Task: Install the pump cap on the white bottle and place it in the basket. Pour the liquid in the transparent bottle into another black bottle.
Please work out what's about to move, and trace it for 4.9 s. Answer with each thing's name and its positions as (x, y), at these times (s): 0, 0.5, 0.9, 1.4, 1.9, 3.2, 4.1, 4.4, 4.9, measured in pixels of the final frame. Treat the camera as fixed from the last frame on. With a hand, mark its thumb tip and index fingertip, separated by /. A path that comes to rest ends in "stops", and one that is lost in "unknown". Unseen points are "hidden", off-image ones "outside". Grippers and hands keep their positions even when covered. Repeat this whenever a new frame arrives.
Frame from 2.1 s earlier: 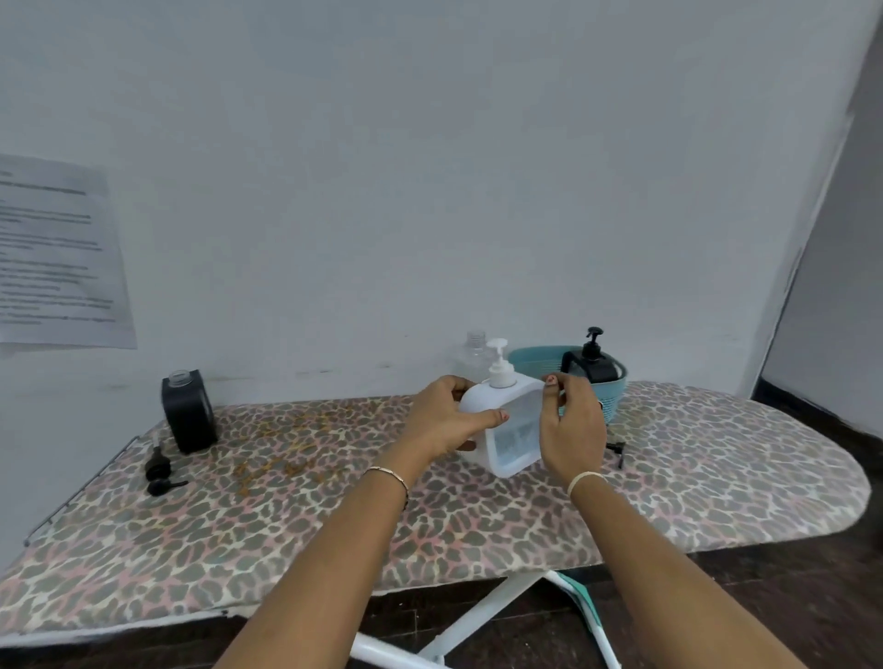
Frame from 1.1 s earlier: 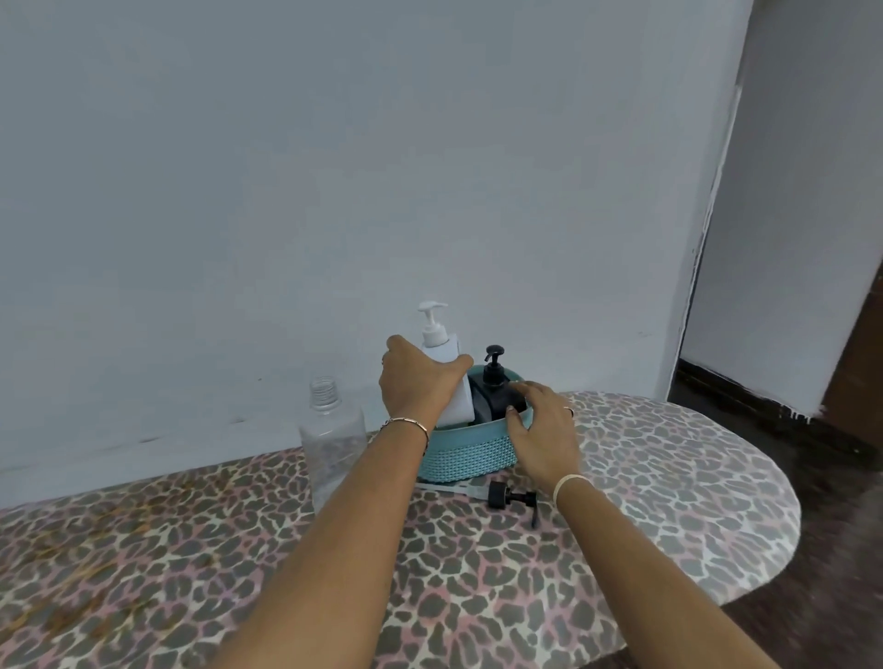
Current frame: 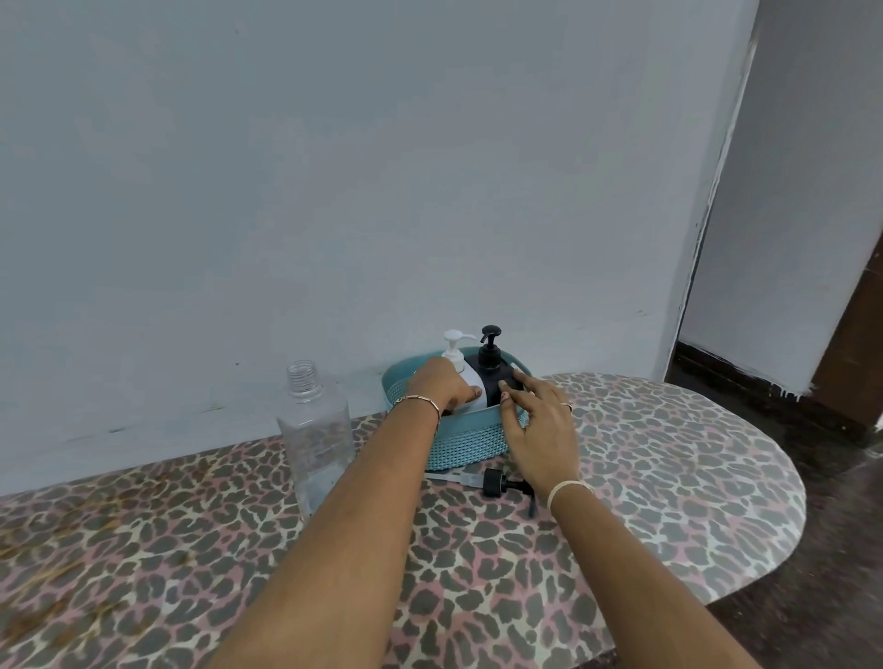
white pump bottle: (468, 385) (470, 386) (459, 391) (446, 392) stops
black square bottle with clear window: outside outside outside outside outside (49, 548) (170, 562) (186, 550) (191, 548)
large transparent bottle: (317, 444) (317, 444) (317, 444) (317, 444) (317, 444) (317, 444) (317, 444) (317, 444) (296, 439)
left hand: (476, 386)/(453, 377) (470, 379)/(432, 361) (450, 421)/(431, 386) (208, 581)/(198, 546) outside outside (151, 539)/(140, 490) (171, 516)/(160, 481) (180, 512)/(166, 482)
right hand: (508, 399)/(504, 388) (505, 398)/(500, 384) (466, 453)/(472, 413) (304, 560)/(312, 511) (24, 588)/(39, 535) (17, 589)/(119, 472) (241, 535)/(265, 515) (275, 493)/(367, 447) (271, 469)/(318, 406)

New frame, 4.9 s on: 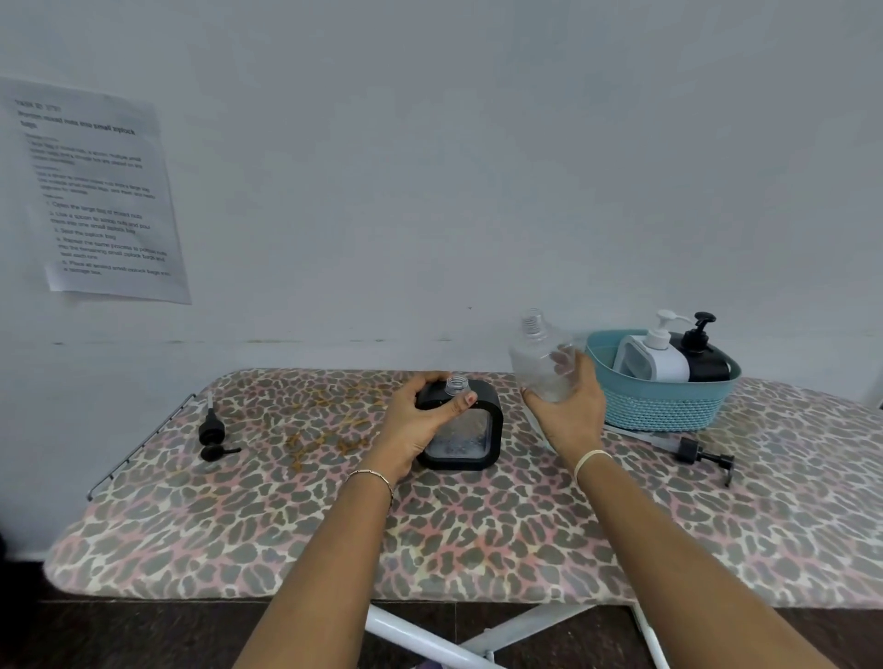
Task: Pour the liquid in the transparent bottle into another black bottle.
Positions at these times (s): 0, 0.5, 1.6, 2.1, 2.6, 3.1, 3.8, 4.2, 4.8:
right hand: (520, 386)/(559, 348) (551, 400)/(524, 336) (565, 380)/(515, 329) (568, 377)/(518, 328) (570, 375)/(517, 328) stops

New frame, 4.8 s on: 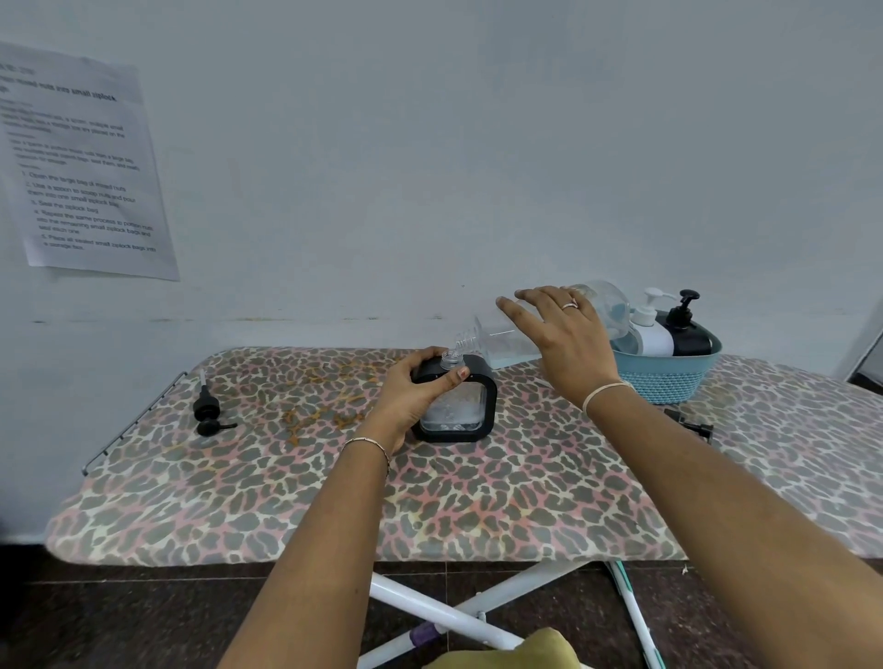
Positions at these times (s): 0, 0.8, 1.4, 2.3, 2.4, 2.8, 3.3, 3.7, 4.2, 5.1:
large transparent bottle: (539, 328) (540, 325) (539, 321) (540, 318) (541, 317) (540, 315) (539, 312) (539, 310) (537, 306) (534, 299)
right hand: (564, 344)/(513, 303) (565, 345)/(512, 301) (562, 338)/(511, 299) (562, 333)/(510, 299) (562, 330)/(509, 298) (559, 328)/(509, 296) (557, 322)/(507, 294) (558, 322)/(505, 293) (556, 320)/(500, 292) (550, 306)/(497, 289)

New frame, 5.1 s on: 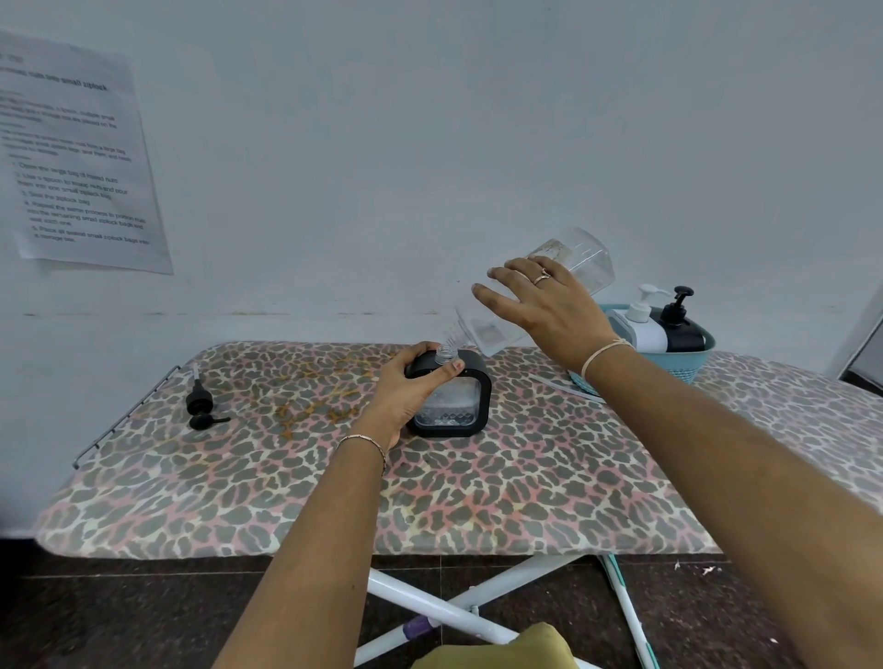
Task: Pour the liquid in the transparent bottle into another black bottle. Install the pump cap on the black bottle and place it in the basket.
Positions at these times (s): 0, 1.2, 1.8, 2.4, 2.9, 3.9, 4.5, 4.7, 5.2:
large transparent bottle: (528, 294) (523, 281) (519, 278) (523, 287) (528, 332) (535, 353) stops
left hand: (460, 362)/(443, 347) (462, 363)/(444, 346) (463, 363)/(444, 346) (463, 363)/(443, 347) (460, 362)/(441, 347) (461, 364)/(443, 347) (449, 363)/(394, 339) (372, 387)/(346, 368) (206, 432)/(209, 405)
right hand: (545, 301)/(492, 283) (529, 287)/(479, 277) (523, 282)/(472, 277) (535, 292)/(478, 279) (544, 349)/(500, 299) (497, 361)/(548, 329) (488, 387)/(559, 358) (444, 418)/(518, 380) (399, 417)/(495, 389)

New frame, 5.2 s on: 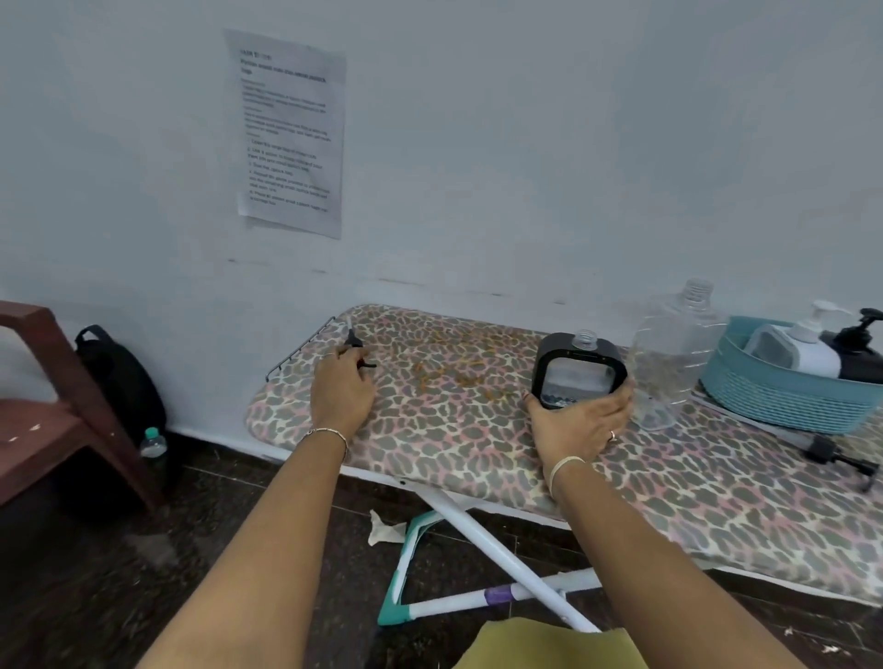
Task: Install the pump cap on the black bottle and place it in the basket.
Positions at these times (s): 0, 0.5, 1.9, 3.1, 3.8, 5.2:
black pump cap: (355, 348) (361, 343) (536, 264) (586, 294) (585, 326) (586, 324)
left hand: (365, 371)/(367, 350) (355, 362)/(375, 339) (554, 275)/(540, 258) (595, 306)/(587, 290) (592, 343)/(574, 320) (582, 347)/(581, 341)
right hand: (528, 391)/(629, 382) (531, 388)/(632, 379) (540, 395)/(628, 385) (542, 399)/(626, 385) (552, 406)/(626, 385) (571, 325)/(588, 322)

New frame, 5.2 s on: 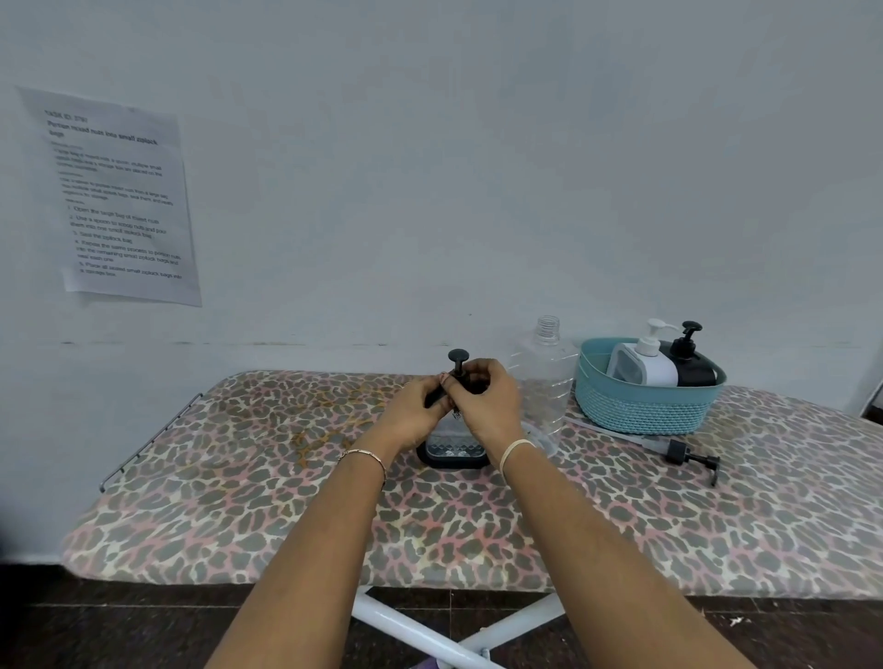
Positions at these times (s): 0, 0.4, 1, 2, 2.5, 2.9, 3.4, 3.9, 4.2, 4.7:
black square bottle with clear window: (454, 428) (452, 428) (454, 428) (457, 426) (457, 427) (456, 427) (450, 429) (446, 428) (448, 426) (462, 445)
left hand: (457, 394)/(459, 386) (459, 393)/(455, 379) (459, 396)/(454, 382) (459, 397)/(456, 381) (454, 398)/(455, 377) (453, 409)/(436, 379) (453, 408)/(438, 381) (451, 410)/(435, 383) (447, 416)/(434, 382) (457, 436)/(431, 402)
right hand: (442, 374)/(459, 368) (450, 381)/(461, 369) (447, 378)/(464, 375) (456, 382)/(451, 371) (451, 382)/(450, 368) (455, 379)/(456, 366) (456, 375)/(465, 365) (459, 381)/(466, 370) (458, 379)/(469, 366) (456, 432)/(503, 389)

